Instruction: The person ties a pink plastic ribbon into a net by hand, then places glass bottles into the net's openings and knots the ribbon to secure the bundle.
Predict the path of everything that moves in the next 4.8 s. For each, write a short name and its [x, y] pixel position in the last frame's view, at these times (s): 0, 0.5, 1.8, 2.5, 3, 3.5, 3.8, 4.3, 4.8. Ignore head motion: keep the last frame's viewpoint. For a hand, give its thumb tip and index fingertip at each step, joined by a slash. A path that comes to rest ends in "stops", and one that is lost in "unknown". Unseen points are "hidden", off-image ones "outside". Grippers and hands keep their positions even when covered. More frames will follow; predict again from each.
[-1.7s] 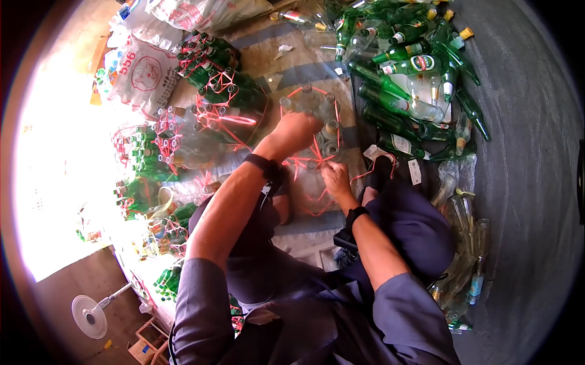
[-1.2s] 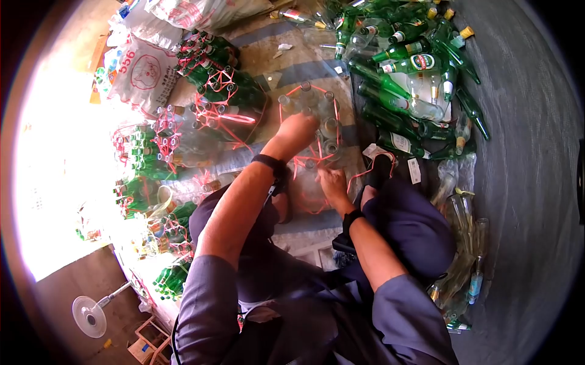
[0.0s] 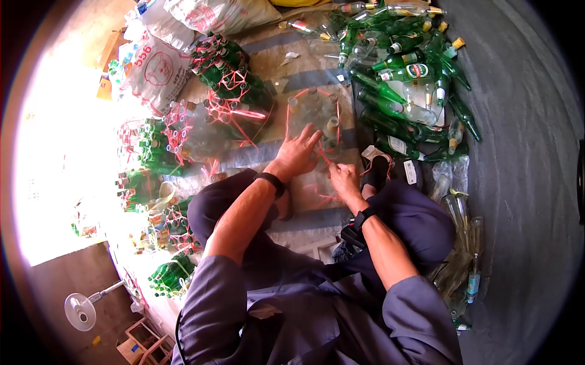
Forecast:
pink plastic ribbon: [326, 160] [327, 161] [332, 139] [336, 135] [338, 138] [331, 139] [327, 139] [327, 142] [335, 139]
left hand: [315, 156]/[319, 129] [314, 155]/[318, 132] [311, 152]/[317, 132] [322, 148]/[327, 136] [323, 141]/[325, 136] [315, 137]/[313, 132] [306, 134]/[304, 130] [304, 132]/[301, 130] [316, 149]/[321, 136]
right hand: [330, 170]/[332, 172] [331, 171]/[333, 173] [338, 130]/[345, 135] [336, 138]/[339, 141] [337, 139]/[337, 141] [336, 133]/[337, 144] [336, 131]/[337, 140] [339, 136]/[343, 141] [346, 135]/[348, 144]

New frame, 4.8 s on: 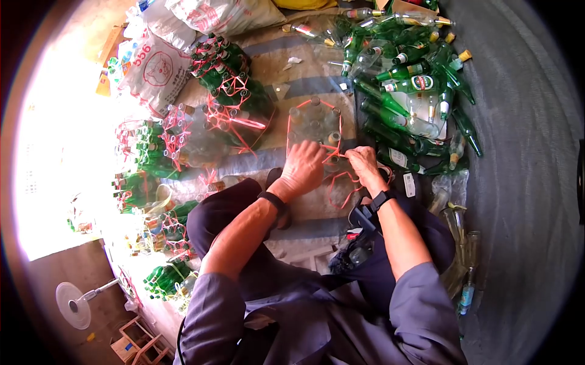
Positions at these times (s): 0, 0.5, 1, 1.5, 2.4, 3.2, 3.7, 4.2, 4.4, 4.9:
pink plastic ribbon: [336, 154] [345, 149] [346, 149] [345, 142] [327, 134] [334, 123] [339, 124] [339, 129] [338, 127] [329, 128]
left hand: [317, 164]/[323, 151] [328, 165]/[343, 147] [326, 163]/[340, 152] [324, 164]/[335, 154] [326, 167]/[335, 157] [320, 149]/[329, 138] [321, 136]/[329, 128] [323, 132]/[327, 130] [323, 127]/[327, 122] [309, 128]/[310, 119]
right hand: [348, 149]/[350, 159] [350, 149]/[352, 149] [353, 144]/[361, 144] [355, 135]/[363, 135] [326, 119]/[330, 119] [342, 117]/[347, 121] [335, 125]/[342, 128] [336, 127]/[342, 129] [334, 129]/[340, 130] [334, 124]/[338, 132]

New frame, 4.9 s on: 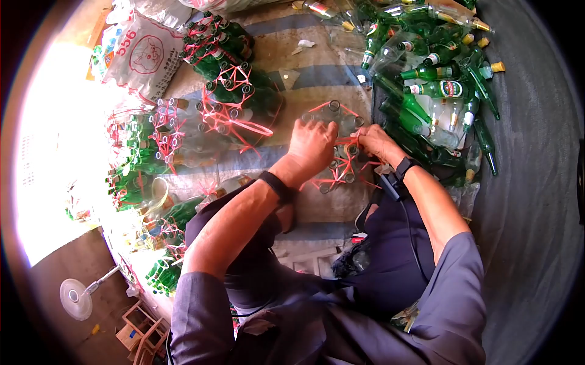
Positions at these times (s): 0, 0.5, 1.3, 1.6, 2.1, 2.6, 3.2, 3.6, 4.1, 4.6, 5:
pink plastic ribbon: [348, 141] [348, 139] [361, 137] [362, 136] [366, 138] [362, 135] [350, 122] [352, 119] stops
left hand: [326, 141]/[329, 131] [321, 129]/[321, 125] [354, 165]/[361, 150] [356, 165]/[361, 152] [349, 165]/[358, 149] [348, 166]/[357, 149] [346, 164]/[355, 151] [346, 163]/[353, 151] [348, 147]/[351, 136] [350, 142]/[346, 136] [349, 135]/[347, 133]
right hand: [354, 134]/[357, 143] [358, 136]/[358, 141] [366, 132]/[375, 137] [364, 129]/[369, 136] [372, 127]/[378, 132] [371, 127]/[377, 131] [351, 107]/[352, 106] [353, 105]/[352, 105] [349, 104]/[349, 108] [351, 109]/[356, 111] [343, 112]/[354, 114]

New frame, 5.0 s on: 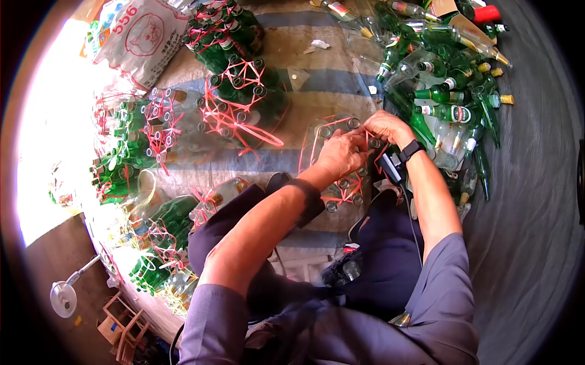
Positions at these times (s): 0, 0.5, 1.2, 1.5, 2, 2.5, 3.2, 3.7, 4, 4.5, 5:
pink plastic ribbon: [367, 134] [365, 136] [365, 138] [365, 141] [363, 139] [369, 135] [370, 122] [373, 118] [373, 123] [369, 142] [366, 153]
left hand: [364, 156]/[362, 152] [364, 152]/[363, 148] [353, 146]/[350, 140] [353, 156]/[346, 151] [336, 153]/[337, 150] [340, 157]/[338, 150] [351, 157]/[377, 142] [352, 161]/[375, 142] [347, 169]/[367, 142] [331, 198]/[313, 166] [324, 188]/[313, 174]
right hand: [358, 128]/[369, 133] [361, 127]/[366, 133] [370, 130]/[375, 134] [371, 130]/[377, 135] [370, 130]/[372, 134] [379, 116]/[384, 122] [372, 103]/[374, 105] [380, 94]/[379, 92] [378, 99]/[377, 100] [376, 131]/[374, 133] [377, 147]/[374, 149]

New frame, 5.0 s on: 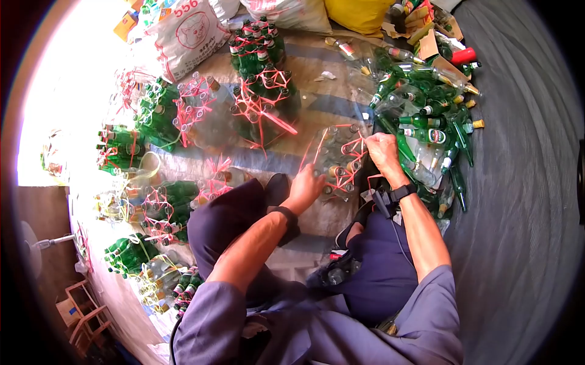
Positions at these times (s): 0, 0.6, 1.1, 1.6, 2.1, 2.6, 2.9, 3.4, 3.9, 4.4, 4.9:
bundle of clear glass bottles: [336, 159] [340, 178] [340, 195] [329, 193] stops
pink plastic ribbon: [360, 142] [363, 180] [344, 222] [350, 230] [349, 231] [349, 231] [352, 232] [352, 225] [350, 221] [356, 225] [362, 215]
left hand: [323, 177]/[314, 166] [320, 167]/[316, 155] [339, 169]/[340, 159] [342, 228]/[341, 225] [346, 244]/[348, 240] [351, 251]/[348, 250] [352, 260]/[351, 252] [350, 229]/[352, 201] [352, 221]/[353, 201] stops
right hand: [369, 138]/[367, 141] [370, 182]/[369, 185] [339, 236]/[336, 236] [353, 247]/[353, 246] [350, 249]/[349, 255] [350, 227]/[347, 231] [355, 226]/[352, 230] [354, 222]/[359, 233] [348, 232]/[354, 234] [360, 227]/[364, 234] [372, 207]/[372, 207]

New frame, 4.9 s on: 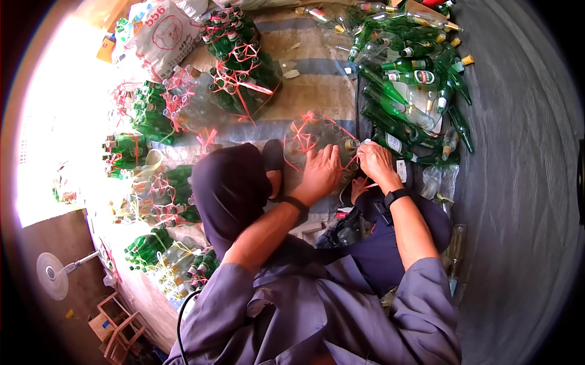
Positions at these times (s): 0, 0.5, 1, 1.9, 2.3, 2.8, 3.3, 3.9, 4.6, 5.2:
left hand: [339, 168]/[336, 145] [339, 164]/[337, 145] [347, 166]/[352, 155] [349, 158]/[352, 149] [334, 153]/[334, 149] [329, 146]/[327, 144] [331, 156]/[327, 148] [338, 172]/[331, 146] [330, 180]/[329, 154] [305, 153]/[285, 134]
right hand: [361, 150]/[362, 150] [361, 150]/[362, 152] [356, 154]/[360, 157] [354, 153]/[358, 159] [353, 150]/[357, 155] [355, 151]/[362, 155] [362, 152]/[367, 162] [356, 157]/[360, 165] [352, 169]/[355, 175] [351, 168]/[354, 175]

